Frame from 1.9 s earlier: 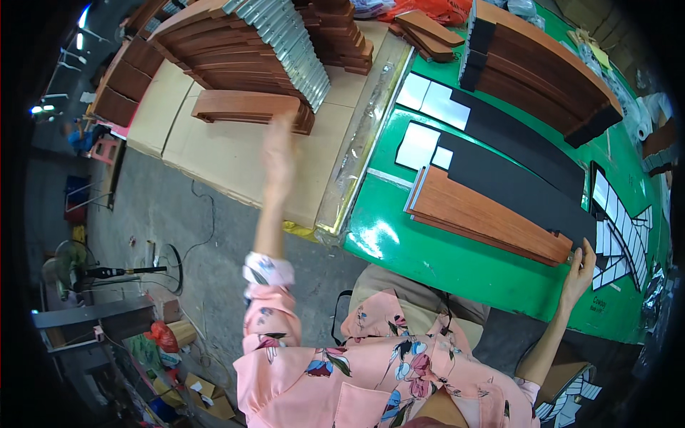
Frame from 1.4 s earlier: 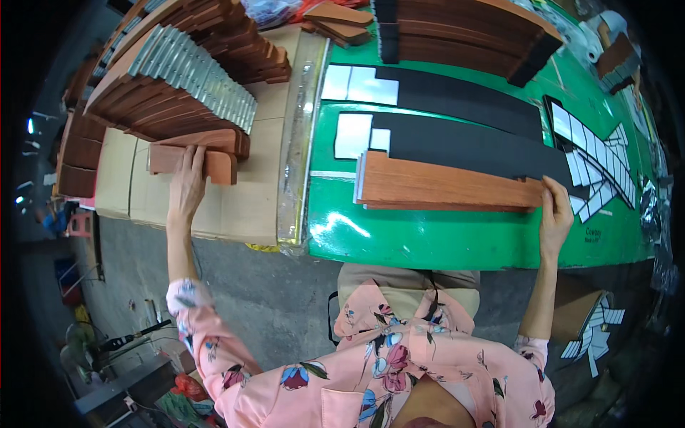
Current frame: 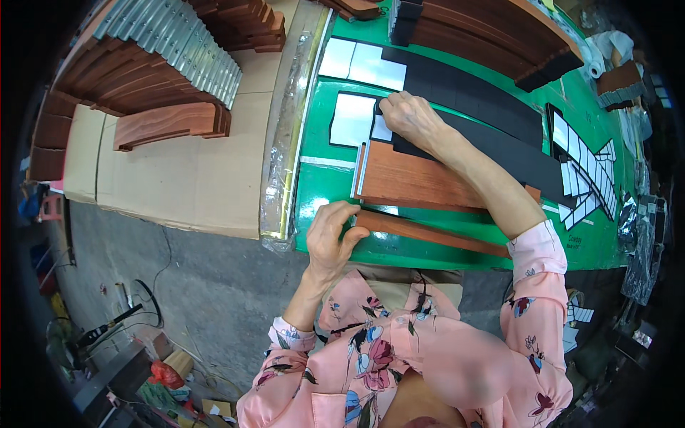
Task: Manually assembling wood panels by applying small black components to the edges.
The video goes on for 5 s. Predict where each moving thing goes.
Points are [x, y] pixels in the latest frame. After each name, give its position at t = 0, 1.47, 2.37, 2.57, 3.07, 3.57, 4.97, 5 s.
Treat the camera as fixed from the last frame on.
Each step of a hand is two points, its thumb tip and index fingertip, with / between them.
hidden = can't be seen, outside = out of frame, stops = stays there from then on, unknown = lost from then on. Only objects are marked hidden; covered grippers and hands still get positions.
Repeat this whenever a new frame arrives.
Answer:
curved reddish-brown wood panel: [433, 233] [450, 245] [457, 244] [461, 245] [456, 242] [447, 236] [473, 243] [474, 243]
small black foam pad: [381, 107] [391, 228] stops
small black foam pad: hidden hidden hidden hidden hidden [389, 55] [526, 256] [525, 256]
left hand: [373, 233]/[351, 204] [393, 233]/[387, 211] [382, 227]/[393, 220] [378, 229]/[395, 224] [392, 242]/[397, 229] [431, 267]/[441, 256] [510, 259]/[515, 248] [509, 258]/[515, 248]
right hand: [392, 112]/[392, 110] [401, 235]/[404, 221] [415, 242]/[409, 229] [415, 243]/[407, 231] [421, 105]/[416, 96] [400, 65]/[398, 60] [527, 263]/[532, 253] [526, 263]/[531, 253]

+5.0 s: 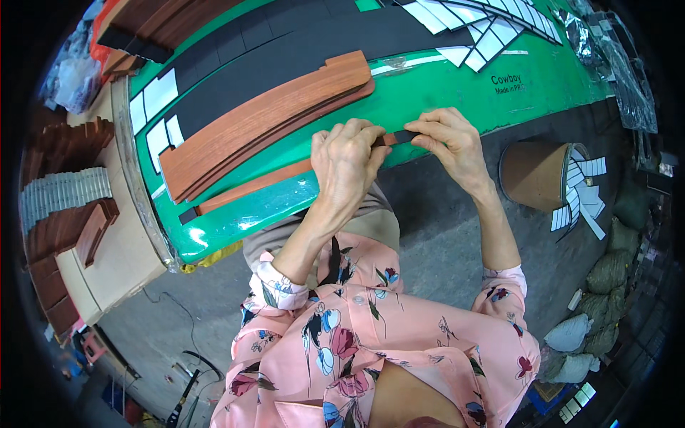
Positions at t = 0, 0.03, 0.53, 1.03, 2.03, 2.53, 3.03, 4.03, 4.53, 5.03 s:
curved reddish-brown wood panel: [300, 168] [301, 168] [299, 170] [297, 169] [294, 172] [307, 160] [249, 122] stops
curved reddish-brown wood panel: [91, 232] [91, 232] [91, 232] [91, 232] [91, 232] [91, 232] [91, 232] [115, 262] [237, 213] [291, 170]
small black foam pad: [404, 136] [403, 136] [392, 138] [388, 139] [397, 137] [413, 130] hidden hidden hidden hidden
left hand: [386, 153]/[381, 136] [385, 152]/[381, 136] [384, 151]/[377, 137] [383, 151]/[376, 137] [381, 157]/[391, 143] [239, 212]/[213, 207] [171, 179]/[159, 173] [129, 257]/[122, 241] [302, 193]/[298, 192] [200, 225]/[167, 223]
right hand: [412, 143]/[410, 127] [411, 144]/[410, 127] [406, 144]/[402, 129] [405, 144]/[398, 129] [407, 142]/[411, 131] [419, 138]/[419, 119] [386, 53]/[388, 44] [344, 60]/[334, 48] [351, 208]/[343, 184] [405, 131]/[402, 124]

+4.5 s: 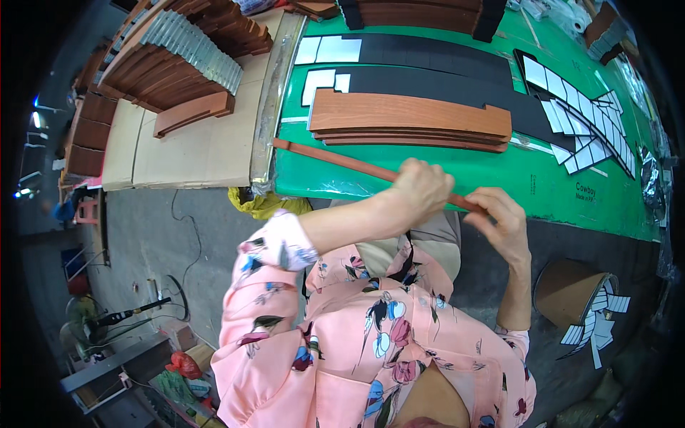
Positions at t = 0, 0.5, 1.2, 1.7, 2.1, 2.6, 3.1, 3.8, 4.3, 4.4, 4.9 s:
curved reddish-brown wood panel: [380, 173] [421, 173] [409, 155] [397, 153] [403, 153] [420, 159] [411, 155] [412, 156] [413, 156] [415, 156] [422, 156]
small black foam pad: hidden hidden hidden [347, 73] [363, 54] [368, 141] [351, 153] [344, 151] [349, 153] stops
left hand: [427, 193]/[427, 190] [339, 163]/[315, 140] [360, 167]/[352, 146] [364, 174]/[353, 150] [364, 167]/[355, 146] [358, 168]/[350, 149] [356, 167]/[349, 151] unknown
right hand: [465, 220]/[470, 199] [512, 191]/[513, 185] [383, 84]/[381, 74] [361, 78]/[360, 75] [367, 52]/[371, 58] [378, 152]/[374, 141] [361, 161]/[359, 148] [361, 162]/[356, 147] [361, 162]/[358, 147] [364, 162]/[359, 146] [370, 173]/[364, 158]

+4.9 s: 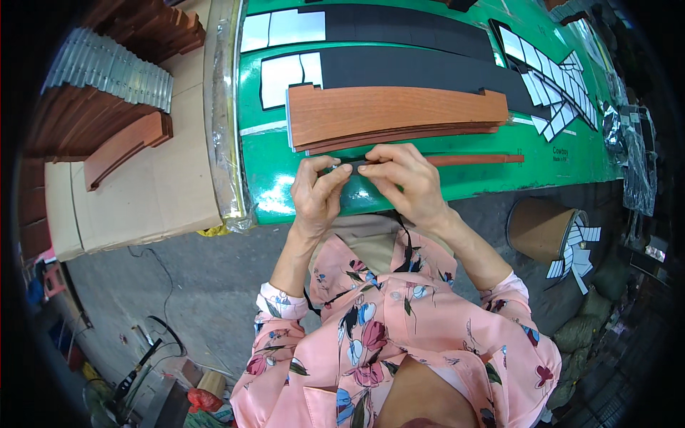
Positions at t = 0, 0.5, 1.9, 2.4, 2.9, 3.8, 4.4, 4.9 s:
curved reddish-brown wood panel: [439, 160] [439, 156] [441, 156] [439, 156] [429, 161] [428, 171] stops
small black foam pad: hidden hidden hidden hidden hidden [308, 11] outside [539, 139]
left hand: [344, 174]/[347, 165] [344, 171]/[343, 160] [352, 170]/[350, 159] [346, 178]/[358, 165] [358, 177]/[351, 170] [270, 53]/[269, 38] [263, 52]/[260, 36] [461, 159]/[475, 141]
right hand: [374, 183]/[368, 168] [366, 170]/[368, 153] [373, 160]/[374, 154] [368, 174]/[373, 164] [373, 73]/[367, 66] [322, 15]/[321, 14] outside/[382, 1] [542, 139]/[534, 130]

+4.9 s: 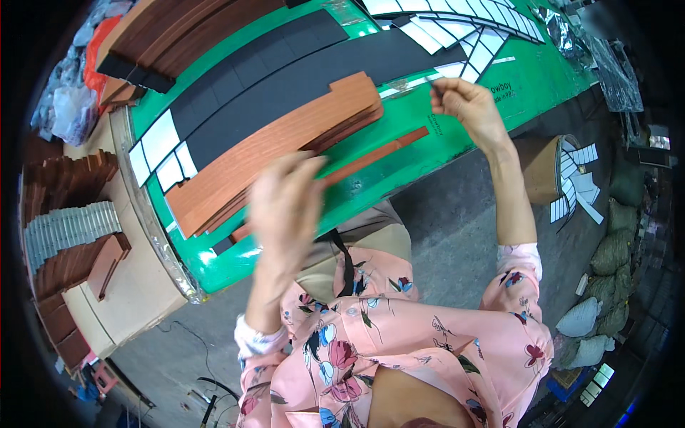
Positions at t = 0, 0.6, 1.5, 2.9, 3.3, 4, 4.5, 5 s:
curved reddish-brown wood panel: [330, 180] [310, 187] [312, 186] [318, 183] [301, 192] [213, 178] stops
curved reddish-brown wood panel: [105, 265] [105, 265] [105, 265] [105, 265] [105, 265] [105, 265] [120, 273] [238, 253]
small black foam pad: [223, 245] [223, 245] [223, 245] [223, 245] [230, 231] hidden hidden hidden
small black foam pad: [438, 94] [402, 139] [398, 140] [418, 133] [419, 119] hidden hidden hidden
left hand: [316, 186]/[316, 163] [391, 153]/[384, 143] [391, 154]/[384, 142] [348, 197]/[360, 178] [236, 243]/[219, 236] [121, 262]/[108, 250] [124, 280]/[115, 260] [284, 243]/[281, 211]
right hand: [440, 93]/[429, 86] [415, 141]/[412, 129] [411, 141]/[409, 130] [424, 118]/[410, 114] [422, 124]/[416, 107] [393, 56]/[395, 45] [270, 50]/[262, 41] [206, 141]/[201, 137]

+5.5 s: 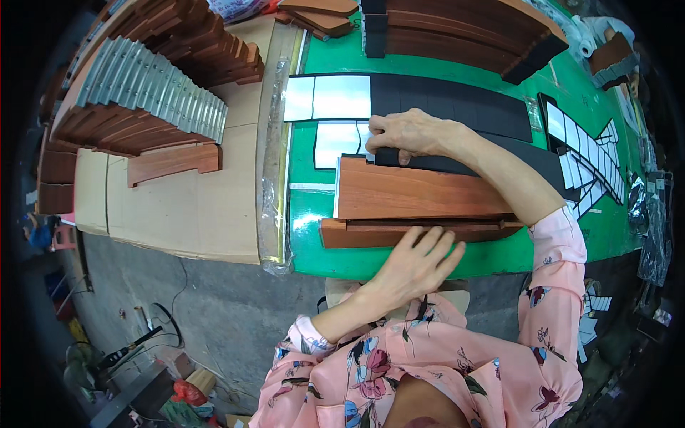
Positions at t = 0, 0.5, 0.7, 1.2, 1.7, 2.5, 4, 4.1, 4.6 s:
curved reddish-brown wood panel: [423, 233] [423, 232] [422, 231] [422, 234] [420, 246] [399, 267] [415, 258] stops
small black foam pad: hidden hidden [391, 134] [392, 175] [392, 242] [351, 278] [343, 247] stops
left hand: [439, 265]/[458, 242] [377, 271]/[389, 257] [360, 265]/[369, 254] [331, 234]/[311, 208] [334, 243]/[325, 226] [343, 281]/[335, 280] [338, 253]/[331, 239] stops
right hand: [400, 158]/[374, 151] [400, 161]/[382, 148] [403, 163]/[392, 145] [425, 117]/[436, 117] [392, 253]/[383, 227] [371, 280]/[365, 258] unknown

